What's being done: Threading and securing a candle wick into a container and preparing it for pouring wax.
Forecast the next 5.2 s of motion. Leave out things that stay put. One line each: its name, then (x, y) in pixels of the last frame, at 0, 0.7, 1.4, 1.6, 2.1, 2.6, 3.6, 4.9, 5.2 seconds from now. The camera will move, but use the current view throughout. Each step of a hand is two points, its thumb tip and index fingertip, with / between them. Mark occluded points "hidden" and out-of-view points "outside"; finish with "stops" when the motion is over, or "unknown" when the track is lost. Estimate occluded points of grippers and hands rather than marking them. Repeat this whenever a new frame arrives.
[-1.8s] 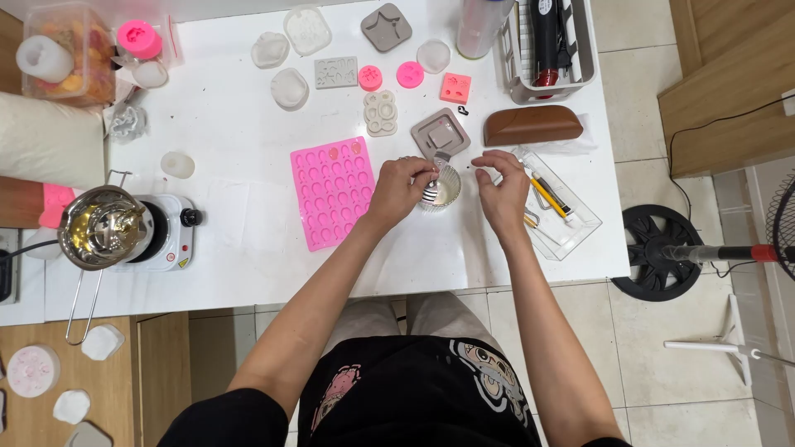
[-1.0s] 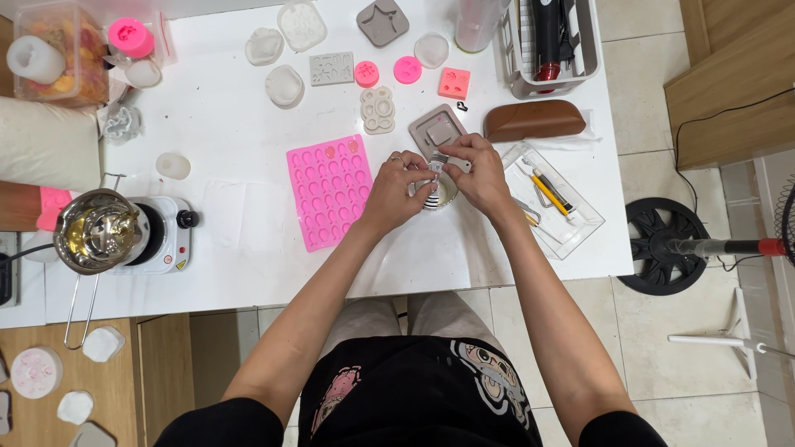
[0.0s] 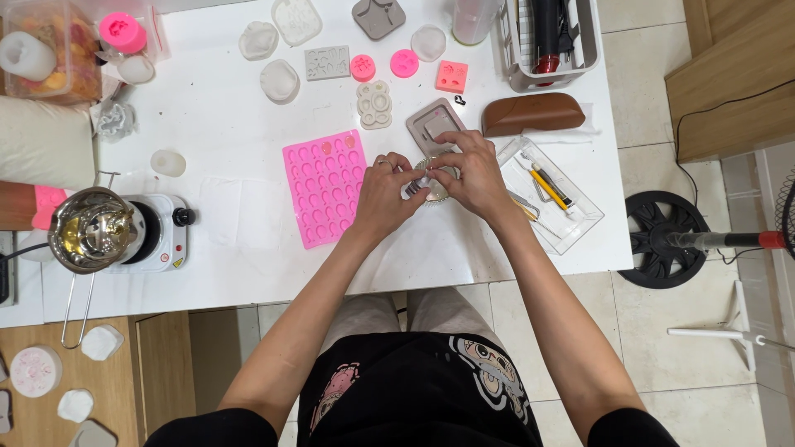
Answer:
metal wick centering bar: (425, 180) (427, 179) (430, 177) (434, 176) (431, 175) (438, 166) (454, 163) (447, 173) (453, 172)
white candle wick with metal tab: hidden hidden hidden (433, 184) (432, 179) (438, 171) (455, 169) (441, 177) (442, 181)
left hand: (424, 193)/(423, 176) (425, 193)/(425, 172) (424, 193)/(427, 172) (424, 193)/(425, 170) (423, 189)/(424, 167) (436, 187)/(431, 183) (456, 176)/(457, 174) (440, 194)/(442, 190) (452, 204)/(445, 169)
right hand: (431, 175)/(429, 170) (436, 176)/(434, 173) (450, 179)/(440, 165) (455, 179)/(447, 159) (444, 177)/(438, 163) (438, 170)/(443, 168) (463, 159)/(465, 166) (437, 185)/(449, 178) (453, 183)/(457, 179)

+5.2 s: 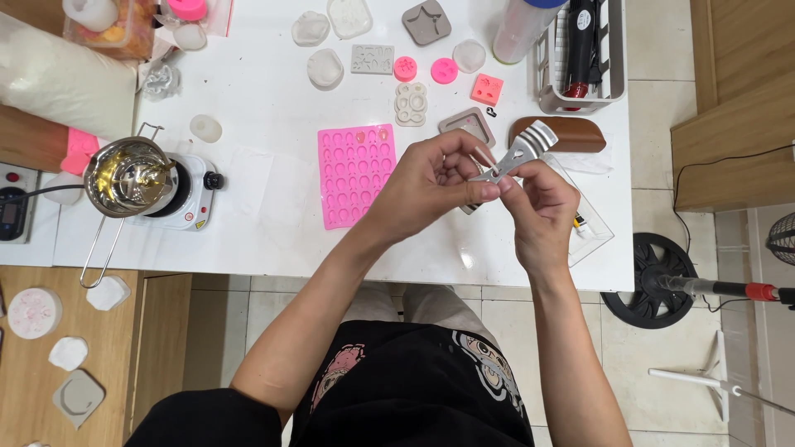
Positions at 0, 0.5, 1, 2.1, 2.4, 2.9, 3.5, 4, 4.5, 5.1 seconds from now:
metal wick centering bar: (499, 169) (516, 170) (508, 175) (487, 188) (481, 178) (473, 165) (498, 145) (481, 163) (475, 169) (466, 169)
white candle wick with metal tab: (487, 176) (505, 167) (489, 176) (470, 180) (469, 170) (465, 163) (481, 166) (469, 177) (464, 182) (457, 181)
left hand: (499, 194)/(495, 163) (510, 188)/(509, 174) (499, 191)/(500, 184) (483, 204)/(499, 175) (472, 183)/(485, 158) (465, 167)/(474, 159) (471, 173)/(471, 152) (473, 181)/(471, 169) (469, 177)/(470, 169) (439, 177)/(446, 158)
right hand: (493, 181)/(497, 179) (511, 175)/(513, 175) (502, 180)/(500, 181) (482, 197)/(480, 188) (477, 187)/(481, 188) (523, 164)/(525, 151) (527, 158)/(521, 145) (513, 166)/(506, 149) (492, 177)/(492, 155) (477, 187)/(479, 170)

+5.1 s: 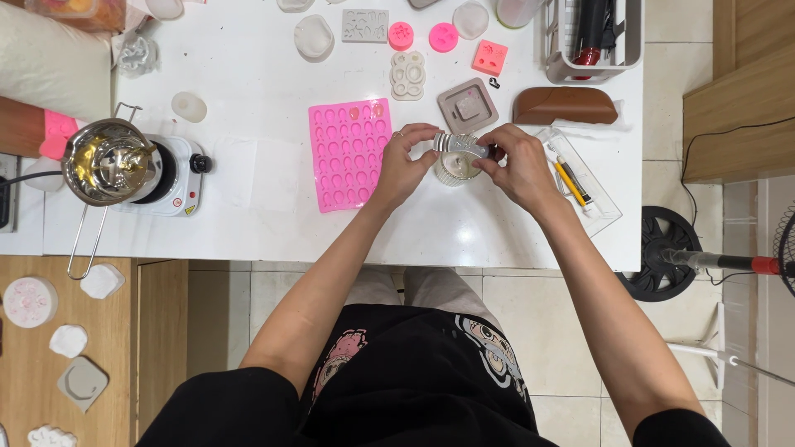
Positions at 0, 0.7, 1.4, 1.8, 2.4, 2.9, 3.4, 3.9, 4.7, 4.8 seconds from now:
metal wick centering bar: (467, 145) (461, 147) (464, 145) (470, 141) (480, 115) (483, 121) (484, 116) (483, 115) (499, 111) (497, 111)
white candle wick with metal tab: (457, 159) (455, 157) (463, 149) (464, 147) (469, 116) (467, 122) (468, 120) (466, 121) (482, 113) (482, 114)
left hand: (438, 155)/(445, 134) (442, 151)/(438, 140) (456, 152)/(458, 127) (463, 150)/(462, 143) (470, 130)/(476, 116) (472, 138)/(477, 125) (476, 134)/(478, 122) (475, 133)/(475, 117) (494, 124)/(494, 115) (493, 125)/(493, 115)
right hand: (479, 164)/(480, 146) (477, 162)/(476, 145) (491, 142)/(486, 128) (506, 142)/(503, 127) (471, 141)/(478, 130) (477, 135)/(479, 136) (485, 132)/(485, 136) (488, 132)/(490, 137) (493, 124)/(492, 129) (490, 125)/(489, 130)

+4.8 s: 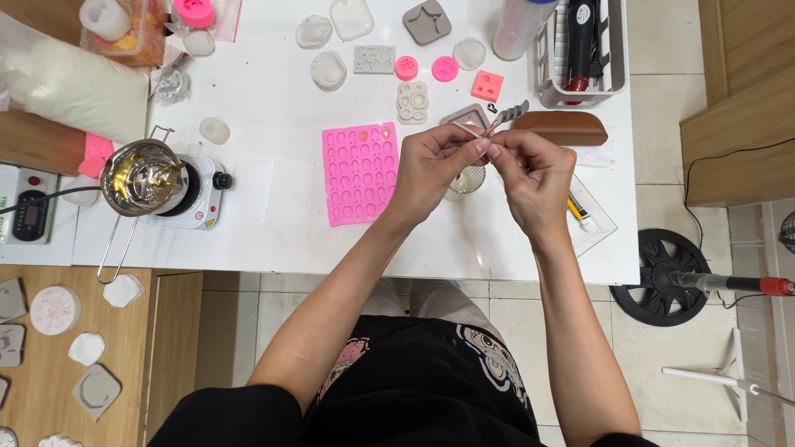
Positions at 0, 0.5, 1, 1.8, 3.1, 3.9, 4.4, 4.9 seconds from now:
metal wick centering bar: (488, 132) (486, 131) (489, 131) (490, 142) (504, 136) (470, 172) (454, 183) (450, 186)
white candle wick with metal tab: (475, 134) (472, 136) (477, 136) (482, 134) (494, 134) (464, 179) (448, 188) (446, 189)
left hand: (485, 143)/(486, 136) (480, 145)/(482, 137) (482, 154)/(482, 140) (470, 136)/(472, 115) (487, 140)/(502, 127) (467, 184)/(504, 111) (445, 192)/(495, 141) (440, 192)/(489, 139)
right hand: (482, 144)/(481, 147) (482, 145)/(480, 148) (491, 145)/(488, 140) (490, 148)/(490, 155) (499, 141)/(493, 143) (470, 175)/(470, 177) (454, 186)/(458, 194) (450, 186)/(453, 191)

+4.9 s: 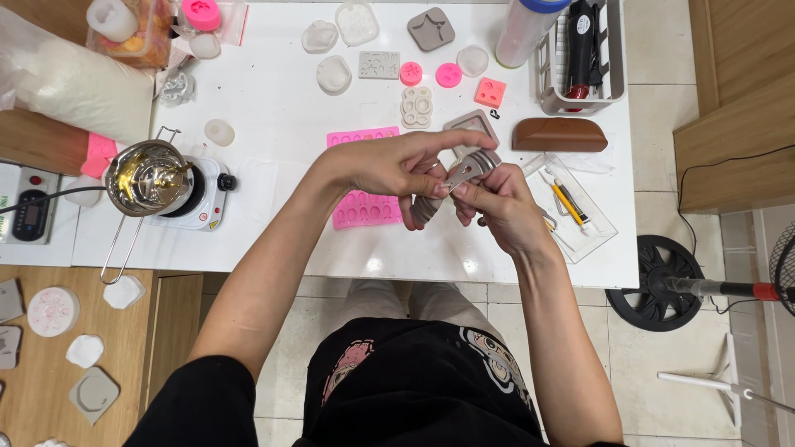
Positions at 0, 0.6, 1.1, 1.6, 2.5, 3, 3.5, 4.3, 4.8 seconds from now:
metal wick centering bar: (452, 184) (460, 160) (464, 155) (464, 138) (467, 173) (470, 159) (446, 97) (446, 101) (462, 116)
white candle wick with metal tab: (448, 186) (456, 163) (460, 155) (464, 145) (465, 183) (465, 165) (460, 127) (459, 129) (471, 138)
left hand: (443, 189)/(491, 139) (458, 169)/(489, 111) (456, 157)/(479, 99) (454, 136)/(472, 96) (459, 173)/(459, 159) (474, 179)/(474, 154) (450, 116)/(450, 98) (452, 118)/(449, 98) (467, 128)/(468, 112)
right hand: (452, 184)/(456, 189) (464, 163)/(465, 173) (465, 166)/(469, 162) (465, 159)/(470, 144) (495, 173)/(496, 164) (502, 160)/(502, 139) (520, 152)/(495, 157) (515, 150)/(502, 146) (500, 168)/(498, 153)

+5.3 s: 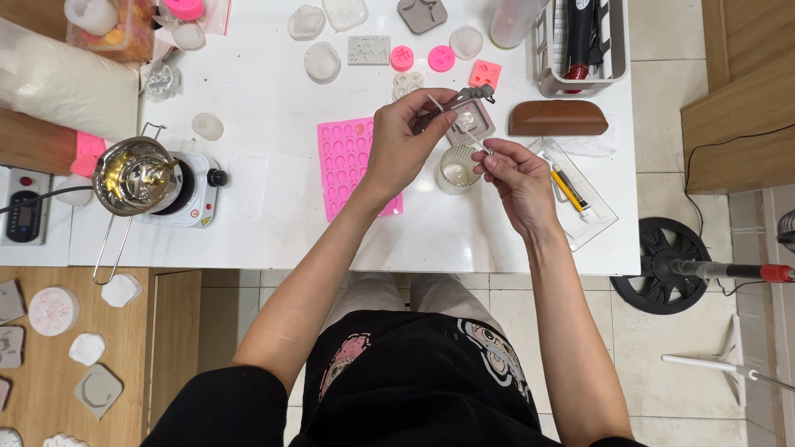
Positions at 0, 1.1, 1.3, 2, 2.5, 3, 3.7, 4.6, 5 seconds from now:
metal wick centering bar: (451, 106) (465, 160) (458, 161) (464, 160) (461, 160) (459, 152) (467, 146) (463, 157) (462, 146)
white candle wick with metal tab: (462, 127) (460, 172) (457, 172) (451, 170) stops
left hand: (456, 117)/(458, 98) (457, 173)/(464, 154) (451, 171)/(455, 153) (438, 157)/(438, 161) (432, 159)/(434, 163) (429, 156)/(429, 163) (443, 144)/(440, 153) (434, 161)/(437, 169) (436, 158)/(435, 166)

